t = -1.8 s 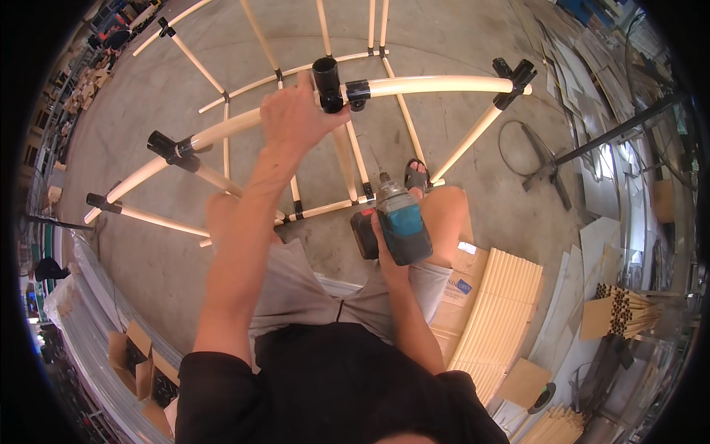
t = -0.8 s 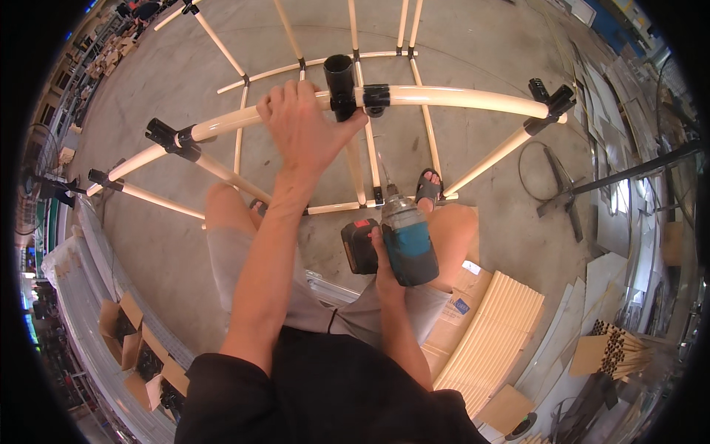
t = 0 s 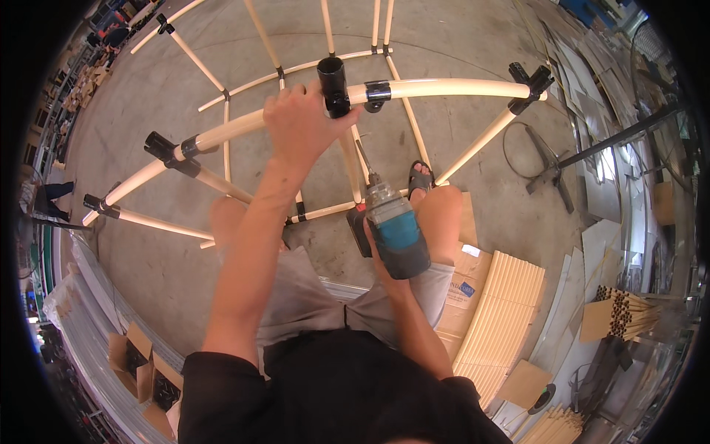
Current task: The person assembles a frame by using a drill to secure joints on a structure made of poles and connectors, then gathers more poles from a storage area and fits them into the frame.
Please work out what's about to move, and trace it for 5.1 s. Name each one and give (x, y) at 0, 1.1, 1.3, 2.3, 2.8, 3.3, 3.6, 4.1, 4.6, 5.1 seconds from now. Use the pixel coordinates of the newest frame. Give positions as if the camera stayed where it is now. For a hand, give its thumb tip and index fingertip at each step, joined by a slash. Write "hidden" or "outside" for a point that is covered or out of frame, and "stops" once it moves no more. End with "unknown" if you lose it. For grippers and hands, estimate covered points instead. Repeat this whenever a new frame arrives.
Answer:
teal cordless drill: (394, 230) (335, 226) (305, 232) (294, 243) (326, 264) (328, 299) (326, 307) (346, 268) (367, 227) (369, 221)
black metal pipe clamp: hidden hidden hidden hidden hidden hidden hidden (335, 175) (361, 117) (351, 121)
black tubular joint connector: (334, 88) (282, 97) (235, 101) hidden hidden (331, 92) stops
left hand: (351, 110)/(319, 105) (312, 106)/(288, 100) (283, 112)/(256, 110) (216, 322)/(213, 312) outside (214, 414)/(207, 419) (184, 390)/(168, 387) (355, 178)/(349, 173) (377, 117)/(363, 128) (367, 117)/(357, 136)
right hand: (364, 229)/(372, 217) (331, 239)/(337, 217) (295, 250)/(301, 227) (292, 258)/(293, 252) (330, 278)/(331, 276) (333, 309)/(332, 300) (322, 317)/(326, 307) (333, 275)/(339, 267) (349, 233)/(355, 229) (353, 227)/(360, 222)

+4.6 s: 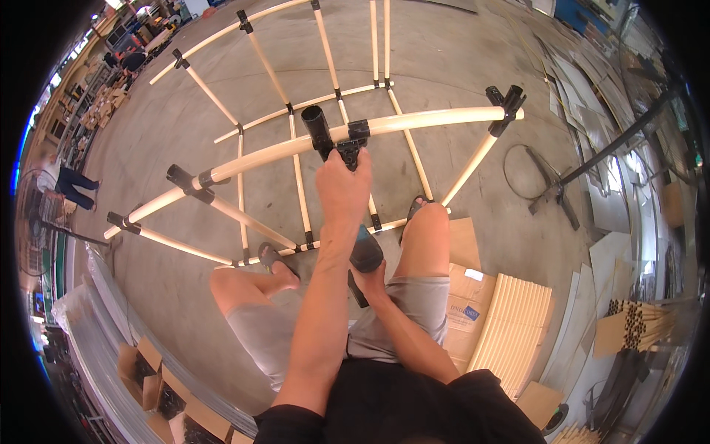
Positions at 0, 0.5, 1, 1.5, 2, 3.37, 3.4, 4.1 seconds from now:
teal cordless drill: (365, 253) (367, 248) (376, 244) (371, 229) (360, 223) (365, 231) (366, 239) (362, 239)
black metal pipe clamp: (349, 153) (340, 158) (264, 192) (286, 105) (292, 108) (296, 104) (297, 104) (301, 107)
left hand: (362, 153)/(352, 163) (353, 153)/(346, 170) (264, 206)/(259, 182) (334, 144)/(308, 124) (333, 128)/(313, 138) (330, 127)/(311, 135) (330, 127)/(312, 135) (335, 129)/(323, 133)
right hand: (349, 259)/(354, 255) (352, 254)/(359, 249) (357, 252)/(362, 239) (353, 236)/(357, 228) (340, 228)/(343, 225) (346, 232)/(349, 220) (346, 235)/(350, 223) (345, 240)/(351, 230)

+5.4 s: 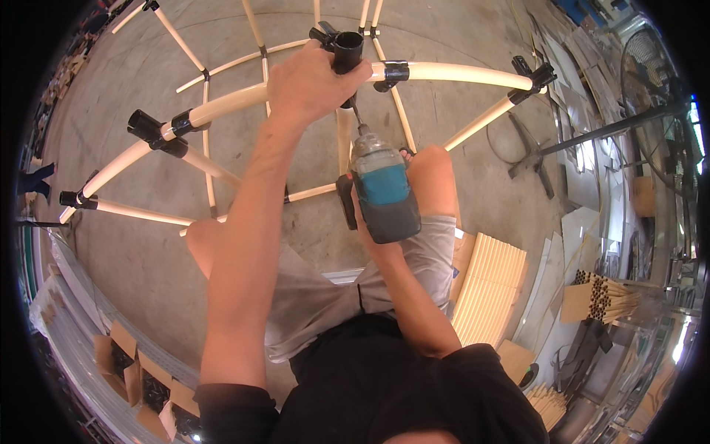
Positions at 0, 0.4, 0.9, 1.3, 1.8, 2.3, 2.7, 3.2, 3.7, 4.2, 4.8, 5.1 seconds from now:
teal cordless drill: (383, 192) (381, 195) (406, 196) (414, 197) (311, 206) (280, 211) (239, 198) (229, 194) (233, 185) (228, 185) (230, 192) (240, 229)
black metal pipe clamp: (324, 37) (324, 39) (340, 42) (294, 4) (190, 173) (190, 160) (91, 139) (151, 100) (148, 94) (147, 89) stops
black tubular joint connector: (347, 60) (353, 58) (380, 59) (348, 70) stops
left hand: (369, 71)/(338, 78) (371, 72)/(341, 77) (388, 75)/(359, 81) (342, 45)/(327, 27) (202, 175)/(191, 159) (199, 160)/(194, 149) (111, 148)/(117, 140) (181, 119)/(171, 121) (180, 110)/(169, 116) (178, 112)/(167, 115) (179, 110)/(176, 108) (181, 111)/(177, 108)
right hand: (354, 189)/(356, 184) (358, 189)/(364, 177) (375, 189)/(391, 175) (390, 194)/(396, 182) (290, 211)/(294, 201) (271, 225)/(268, 215) (225, 210)/(231, 195) (218, 209)/(221, 206) (215, 202)/(217, 199) (212, 201)/(213, 197) (222, 203)/(229, 202) (222, 231)/(229, 221)

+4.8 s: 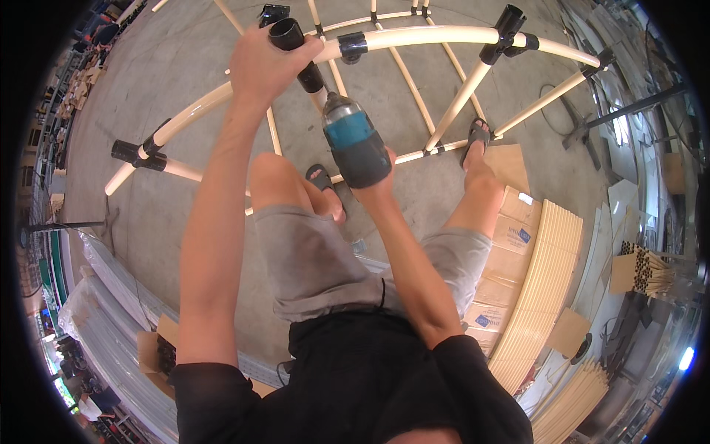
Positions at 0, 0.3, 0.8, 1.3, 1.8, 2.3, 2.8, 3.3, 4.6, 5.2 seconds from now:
teal cordless drill: (355, 141) (373, 178) (446, 193) (396, 196) (425, 188) (366, 170) (354, 169) (343, 173) (338, 175) (376, 171)
black metal pipe clamp: (273, 16) (272, 17) (272, 17) (272, 17) (270, 19) (275, 14) (274, 15) (275, 16) (278, 15) (288, 19)
left hand: (312, 45)/(300, 45) (316, 44)/(301, 46) (316, 44)/(298, 50) (317, 45)/(299, 48) (317, 45)/(305, 46) (319, 44)/(304, 46) (319, 42)/(302, 44) (313, 40)/(299, 45) (320, 44)/(306, 47) (342, 46)/(317, 35)
right hand: (344, 153)/(353, 152) (348, 181)/(360, 170) (419, 183)/(418, 171) (367, 196)/(375, 183) (395, 192)/(404, 181) (341, 183)/(354, 172) (337, 180)/(353, 171) (327, 176)/(341, 156) (325, 177)/(339, 156) (347, 166)/(359, 156)

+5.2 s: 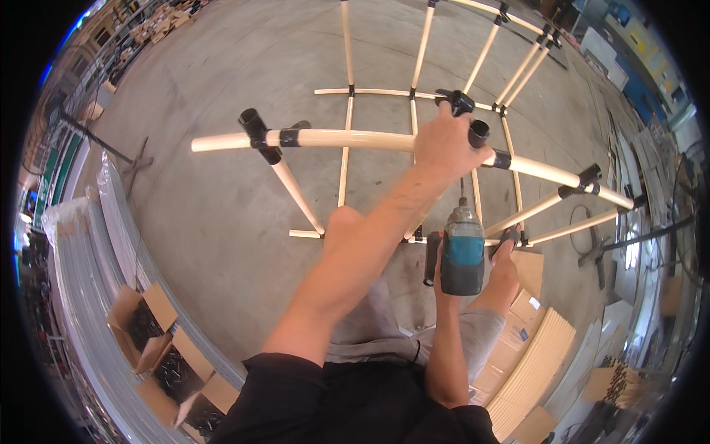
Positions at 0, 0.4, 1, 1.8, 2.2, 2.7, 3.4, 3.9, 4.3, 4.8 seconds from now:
teal cordless drill: (460, 252) (481, 256) (464, 266) (304, 270) (282, 243) (279, 241) (284, 234) (282, 237) (275, 236) (271, 237)
black metal pipe clamp: (455, 102) (465, 105) (235, 70) (259, 97) (259, 94) (260, 91) (271, 97) stops
left hand: (487, 150)/(468, 128) (496, 155)/(478, 133) (256, 105)/(263, 81) (283, 126)/(270, 128) (285, 120)/(277, 121) (279, 117)/(269, 119) (283, 124)/(273, 123) stops
right hand: (440, 239)/(450, 235) (459, 246)/(471, 239) (461, 256)/(461, 251) (304, 269)/(315, 249) (278, 245)/(290, 224) (276, 241)/(287, 223) (280, 234)/(291, 219) (280, 235)/(290, 221) (279, 235)/(287, 217) (274, 233)/(283, 220)

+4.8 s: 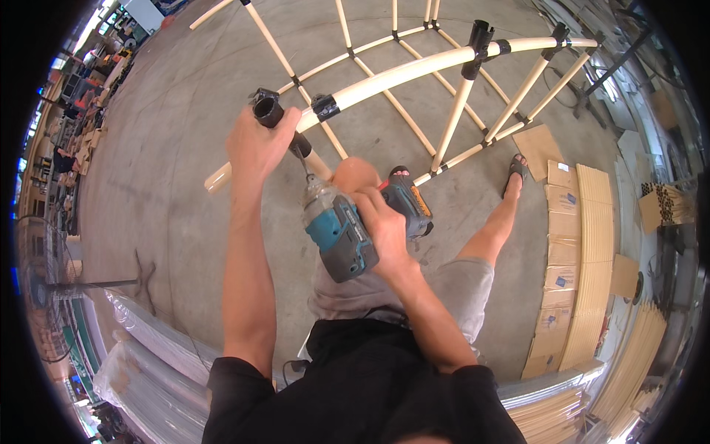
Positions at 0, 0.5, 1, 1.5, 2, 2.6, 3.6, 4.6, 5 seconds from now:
teal cordless drill: (346, 230) (351, 226) (340, 223) (416, 227) (483, 226) (464, 211) (465, 203) stops
black metal pipe clamp: (262, 97) (260, 96) (255, 100) (230, 106) (173, 124) (413, 204) (505, 391) hidden hidden
left hand: (292, 113)/(277, 124) (292, 113)/(276, 124) (282, 114)/(259, 118) (219, 109)/(229, 97) (189, 126)/(173, 103) (419, 205)/(410, 207) (533, 357)/(535, 347) (511, 233)/(510, 224) (530, 222)/(524, 209)
right hand: (351, 221)/(353, 202) (351, 219)/(355, 201) (348, 223)/(345, 194) (417, 234)/(426, 219) (478, 218)/(488, 219) (461, 211)/(469, 213) (507, 397)/(508, 389) (465, 443)/(463, 443) outside

